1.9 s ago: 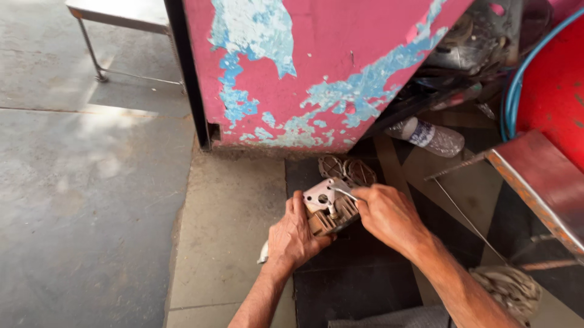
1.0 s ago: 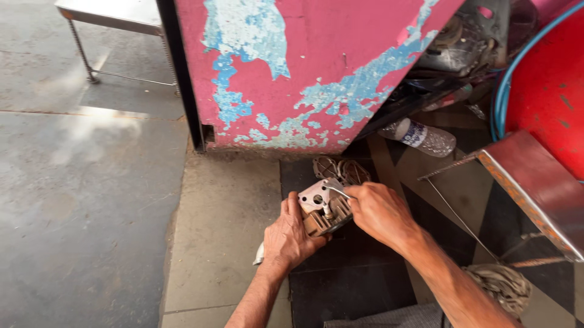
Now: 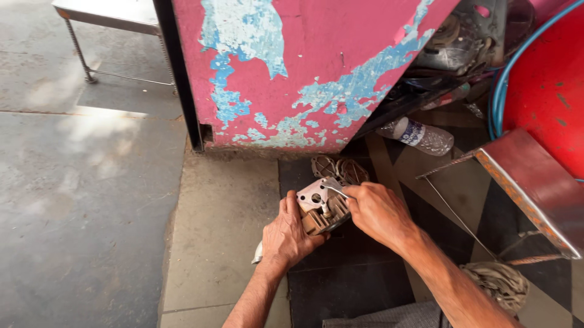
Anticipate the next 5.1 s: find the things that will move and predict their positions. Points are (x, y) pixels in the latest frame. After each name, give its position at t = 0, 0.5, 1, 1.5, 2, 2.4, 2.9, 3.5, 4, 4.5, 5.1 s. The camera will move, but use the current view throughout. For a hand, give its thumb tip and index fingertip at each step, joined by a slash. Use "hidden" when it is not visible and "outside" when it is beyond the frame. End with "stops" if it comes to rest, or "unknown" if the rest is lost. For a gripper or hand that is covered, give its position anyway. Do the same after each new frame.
flat metal scraper: (338, 190) (340, 190) (336, 194) (336, 190) (335, 193) (330, 188) (334, 195) (333, 196) (338, 189) (324, 182) (339, 168)
right hand: (350, 199)/(345, 190) (353, 200)/(348, 191) (350, 202)/(344, 193) (349, 200)/(345, 190) (346, 201)/(341, 193) (343, 198)/(340, 189) (346, 202)/(340, 192) (348, 208)/(344, 197) (352, 195)/(343, 185) (346, 184)/(333, 177) (354, 179)/(346, 167)

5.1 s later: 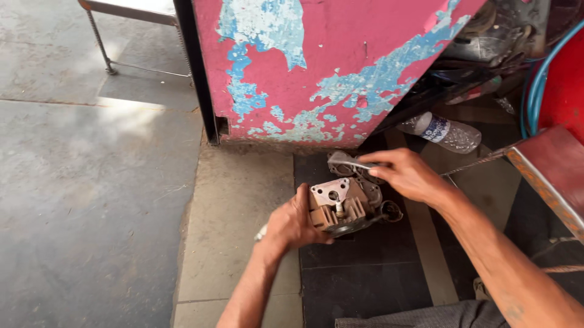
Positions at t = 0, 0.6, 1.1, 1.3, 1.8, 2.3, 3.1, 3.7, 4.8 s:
flat metal scraper: (350, 163) (353, 190) (341, 182) (345, 183) (337, 181) (337, 181) (341, 187) (351, 184) (353, 189)
left hand: (329, 241)/(305, 186) (356, 218)/(307, 190) (334, 209)/(312, 196) (333, 208)/(311, 195) (332, 209)/(311, 195) (332, 209)/(311, 196) (330, 208)/(308, 194) (322, 196)/(309, 189) (349, 219)/(310, 173)
right hand: (367, 175)/(358, 162) (366, 201)/(362, 189) (362, 187)/(352, 179) (363, 189)/(353, 179) (355, 186)/(349, 178) (356, 186)/(347, 177) (358, 190)/(349, 180) (364, 194)/(359, 183) (369, 196)/(365, 188)

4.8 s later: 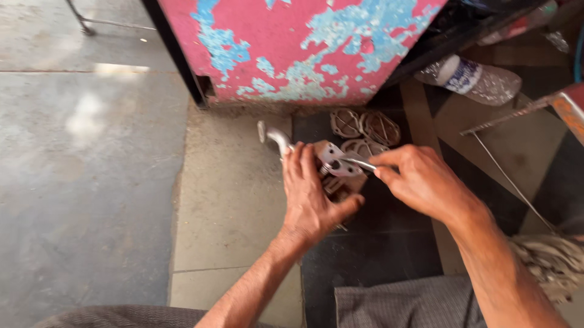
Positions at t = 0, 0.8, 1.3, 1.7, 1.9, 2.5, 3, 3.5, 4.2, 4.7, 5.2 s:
flat metal scraper: (360, 163) (361, 165) (363, 167) (361, 162) (357, 158) (358, 159) (358, 156) (351, 152) (359, 166) (356, 165) (370, 174)
left hand: (355, 198)/(308, 145) (344, 182)/(310, 142) stops
right hand: (378, 171)/(374, 160) (376, 175)/(373, 164) (384, 179)/(378, 170) (378, 172)/(374, 159) (374, 168)/(368, 157) (374, 165)/(369, 157) (374, 167)/(368, 157) (369, 161)/(363, 151) (377, 178)/(372, 163) (376, 176)/(368, 162) (390, 189)/(382, 172)

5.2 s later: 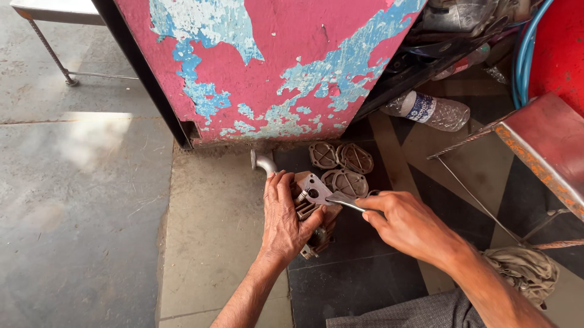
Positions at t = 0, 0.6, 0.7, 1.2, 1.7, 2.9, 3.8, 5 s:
flat metal scraper: (346, 201) (345, 199) (345, 199) (342, 199) (338, 193) (326, 181) (338, 178) (346, 207)
right hand: (364, 214)/(356, 199) (364, 211)/(359, 200) (363, 210)/(358, 199) (359, 208)/(353, 197) (352, 201)/(347, 190) (339, 188)/(333, 179) (347, 189)/(346, 178) (362, 218)/(353, 204)

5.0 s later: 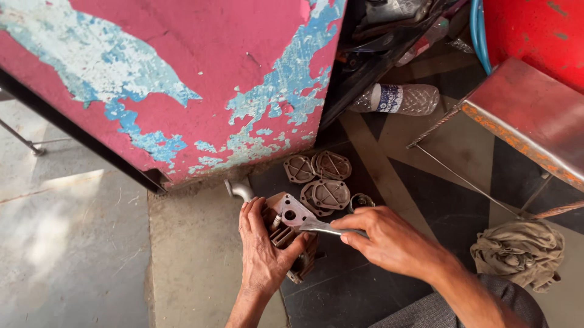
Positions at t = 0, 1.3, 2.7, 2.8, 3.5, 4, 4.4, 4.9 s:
flat metal scraper: (323, 228) (301, 220) (319, 220) (322, 222) (305, 211) (307, 209) (299, 206) (298, 203)
right hand: (340, 238)/(330, 223) (318, 226)/(311, 218) (339, 231)/(336, 219) (342, 232)/(336, 218) (320, 218)/(318, 209) (320, 215)/(316, 205) (315, 212)/(313, 202) (313, 210)/(309, 200)

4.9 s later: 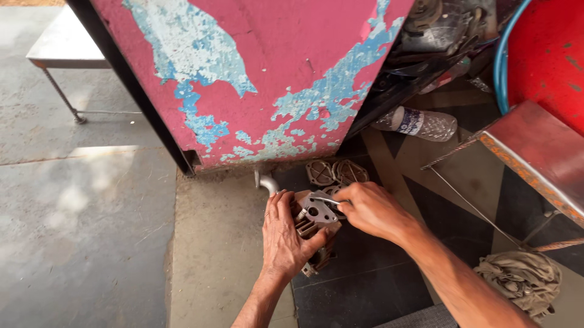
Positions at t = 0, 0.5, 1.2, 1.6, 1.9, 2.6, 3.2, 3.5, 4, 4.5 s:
flat metal scraper: (327, 200) (327, 198) (347, 223) (334, 222) (332, 216) (329, 210) (330, 212) (334, 213) (324, 205) (322, 201)
right hand: (341, 207)/(336, 198) (342, 205)/(337, 200) (363, 236)/(359, 227) (352, 232)/(347, 220) (350, 225)/(346, 216) (344, 219)/(338, 211) (345, 218)/(338, 209) (345, 220)/(340, 210) (339, 213)/(335, 205) (336, 210)/(332, 206)

